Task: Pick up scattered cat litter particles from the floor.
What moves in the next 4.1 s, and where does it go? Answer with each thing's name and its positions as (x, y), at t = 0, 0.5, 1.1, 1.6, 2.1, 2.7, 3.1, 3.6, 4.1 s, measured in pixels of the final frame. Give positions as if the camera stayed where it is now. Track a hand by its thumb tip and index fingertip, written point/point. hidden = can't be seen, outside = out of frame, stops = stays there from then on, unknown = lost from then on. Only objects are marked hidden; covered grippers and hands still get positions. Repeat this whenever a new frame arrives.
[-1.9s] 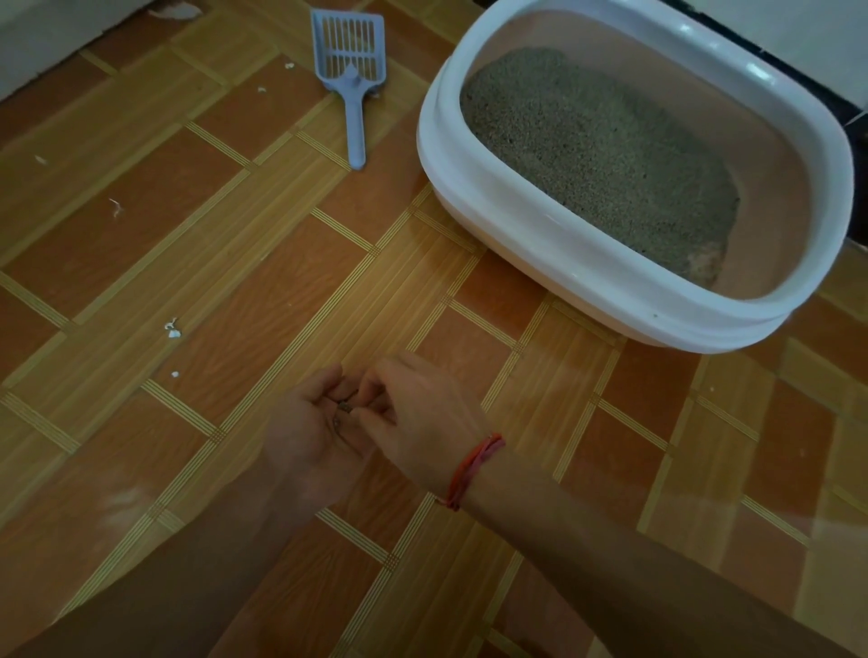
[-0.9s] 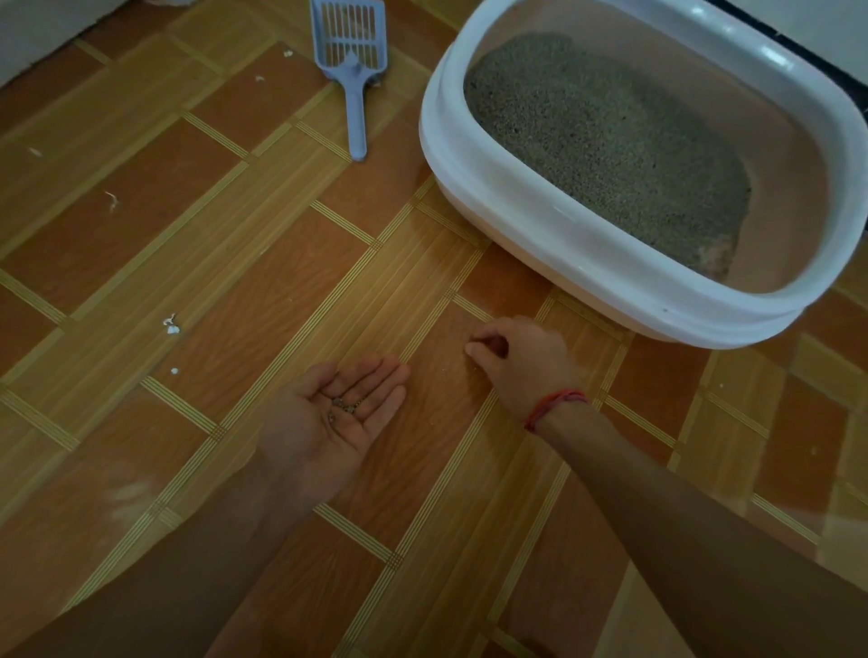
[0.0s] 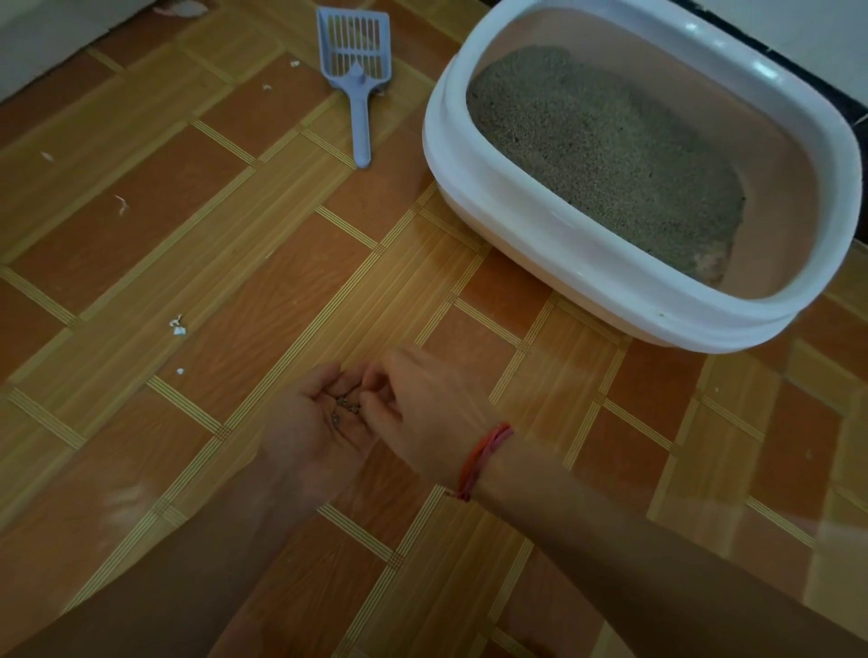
left hand: (347, 363)/(389, 370) (350, 357)/(397, 361) (354, 355)/(399, 359) (352, 356)/(397, 354) (349, 351)/(397, 353) (350, 353)/(399, 353) (346, 355)/(392, 354) (341, 359)/(387, 358) (335, 352)/(379, 352)
right hand: (362, 387)/(369, 386) (425, 340)/(424, 343) (470, 314)/(468, 318) (409, 335)/(411, 343) (388, 360)/(388, 362) (461, 317)/(458, 319) (465, 312)/(463, 321) (412, 330)/(414, 340) (390, 351)/(390, 359)

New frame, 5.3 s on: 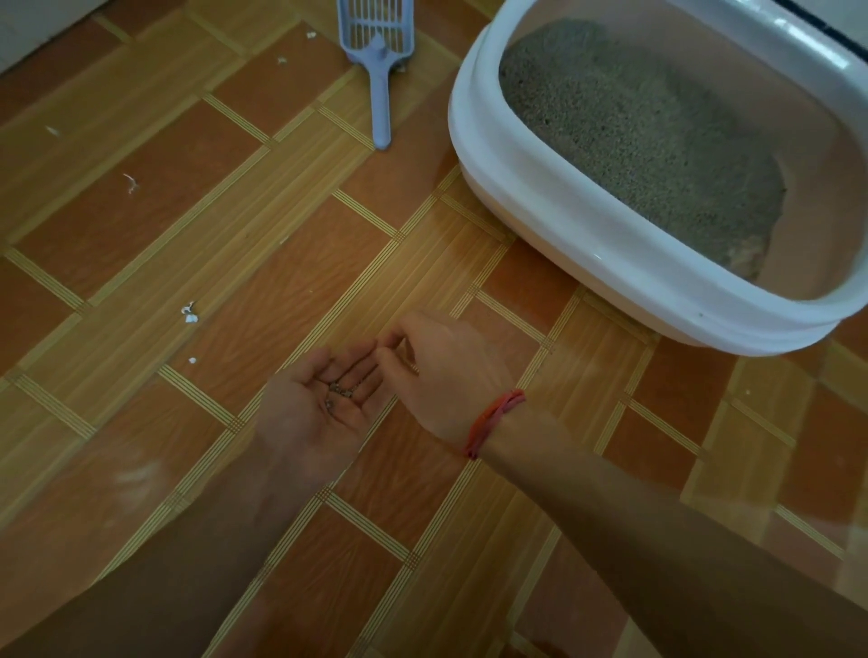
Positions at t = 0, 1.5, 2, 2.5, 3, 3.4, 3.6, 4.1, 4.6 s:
small bunch of grey cat litter particles: (336, 393) (362, 378) stops
left hand: (337, 350)/(380, 348) (365, 333)/(410, 334) (365, 335)/(413, 334) (365, 334)/(412, 336) stops
right hand: (382, 340)/(388, 349) (490, 305)/(485, 313) (400, 344)/(401, 348) (419, 348)/(425, 343) (484, 335)/(478, 341) (477, 332)/(474, 345) (455, 331)/(454, 341) (396, 363)/(396, 364) (487, 322)/(482, 326)

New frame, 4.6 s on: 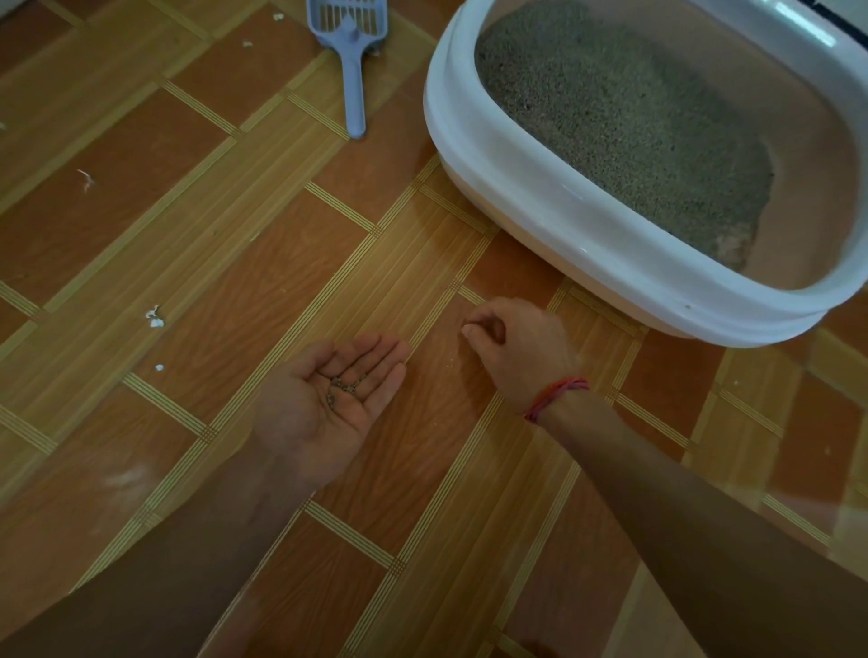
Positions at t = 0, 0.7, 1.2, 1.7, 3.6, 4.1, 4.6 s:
small bunch of grey cat litter particles: (339, 387) (338, 385) (346, 387) (347, 389) (356, 396) (368, 388) (370, 389)
left hand: (341, 342)/(393, 343) (341, 342)/(391, 340) (347, 343)/(395, 346) (350, 342)/(400, 342) (355, 348)/(406, 353) (375, 344)/(419, 350) (375, 344)/(426, 348)
right hand: (469, 319)/(465, 323) (464, 314)/(461, 325) (375, 354)/(379, 360) (432, 327)/(435, 330) (475, 331)/(473, 338) (522, 330)/(522, 338) (505, 327)/(505, 337)

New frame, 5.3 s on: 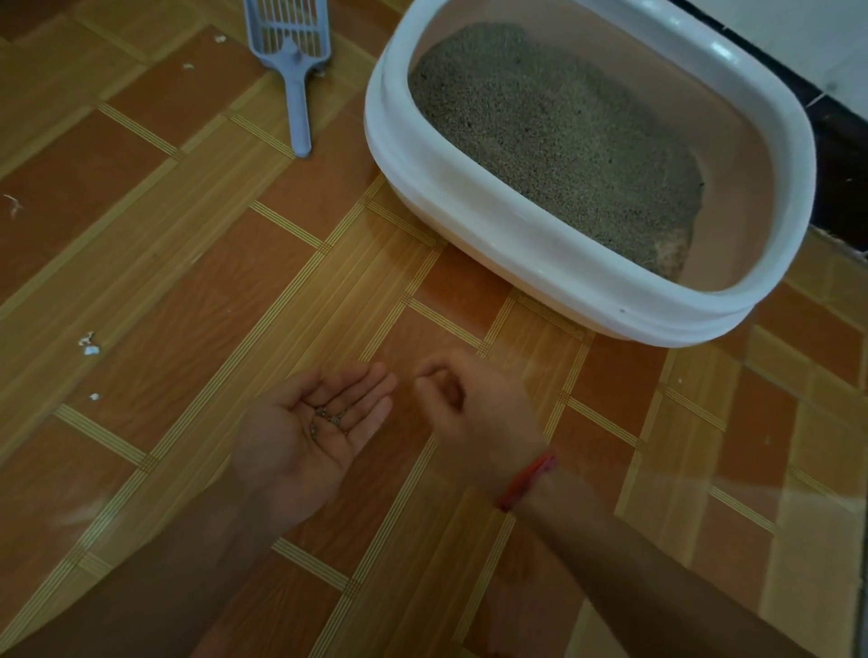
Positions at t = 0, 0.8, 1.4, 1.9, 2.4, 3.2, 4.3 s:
small bunch of grey cat litter particles: (323, 417) (318, 417) (320, 419) (321, 426) (305, 434) (213, 390) hidden
left hand: (331, 369)/(381, 373) (322, 372)/(369, 370) (326, 370)/(377, 373) (323, 371)/(376, 383) (311, 367)/(356, 389) (211, 327)/(269, 312) unknown
right hand: (421, 377)/(415, 381) (475, 368)/(475, 376) (446, 366)/(450, 382) (345, 405)/(347, 412) (341, 408)/(339, 411) (401, 314)/(405, 300) unknown

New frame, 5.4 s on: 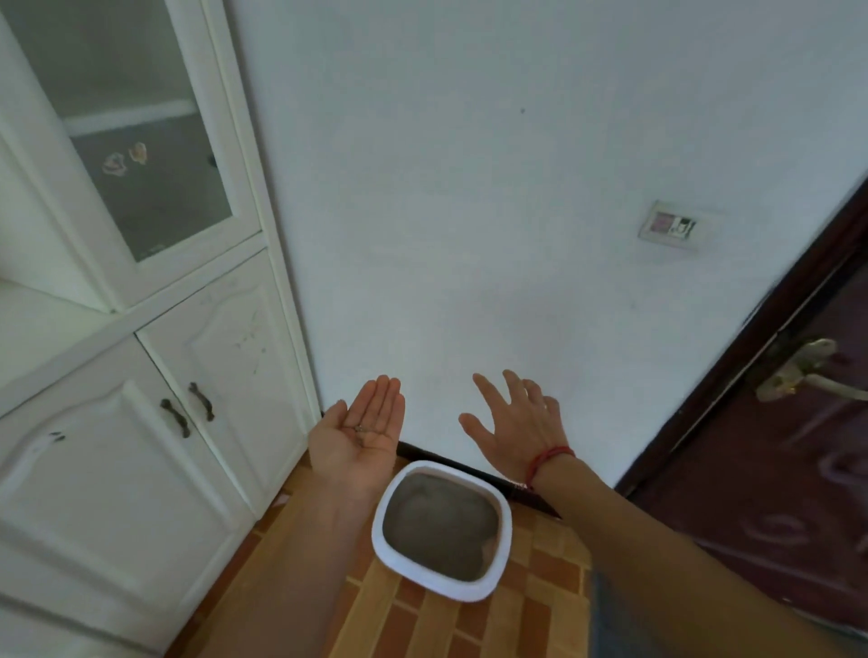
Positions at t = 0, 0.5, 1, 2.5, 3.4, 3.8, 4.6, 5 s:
small bunch of grey cat litter particles: (361, 431) (472, 435) (694, 621) hidden hidden hidden hidden hidden
left hand: (351, 402)/(382, 385) (463, 406)/(500, 397) (697, 574)/(766, 601) unknown
right hand: (468, 413)/(479, 372) (582, 455)/(611, 413) outside unknown

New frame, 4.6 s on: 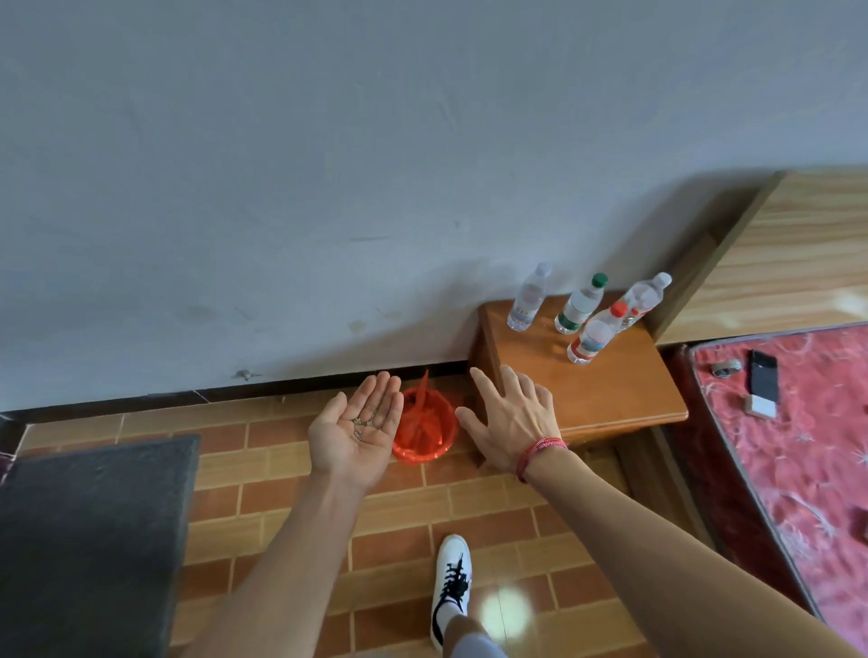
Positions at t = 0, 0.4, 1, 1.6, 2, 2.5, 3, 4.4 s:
small bunch of grey cat litter particles: (361, 423) (381, 393) (387, 403) (394, 431) (401, 434) hidden hidden hidden
left hand: (352, 393)/(383, 380) (372, 369)/(398, 359) (383, 389)/(401, 384) (387, 419)/(401, 419) (392, 421)/(406, 425) (397, 411)/(411, 424) (399, 407)/(416, 411) (407, 395)/(410, 396)
right hand: (462, 402)/(478, 364) (463, 375)/(475, 352) (426, 394)/(436, 376) (428, 419)/(436, 404) (427, 422)/(434, 408) (430, 423)/(438, 409) (432, 421)/(439, 407) (432, 408)/(440, 394)

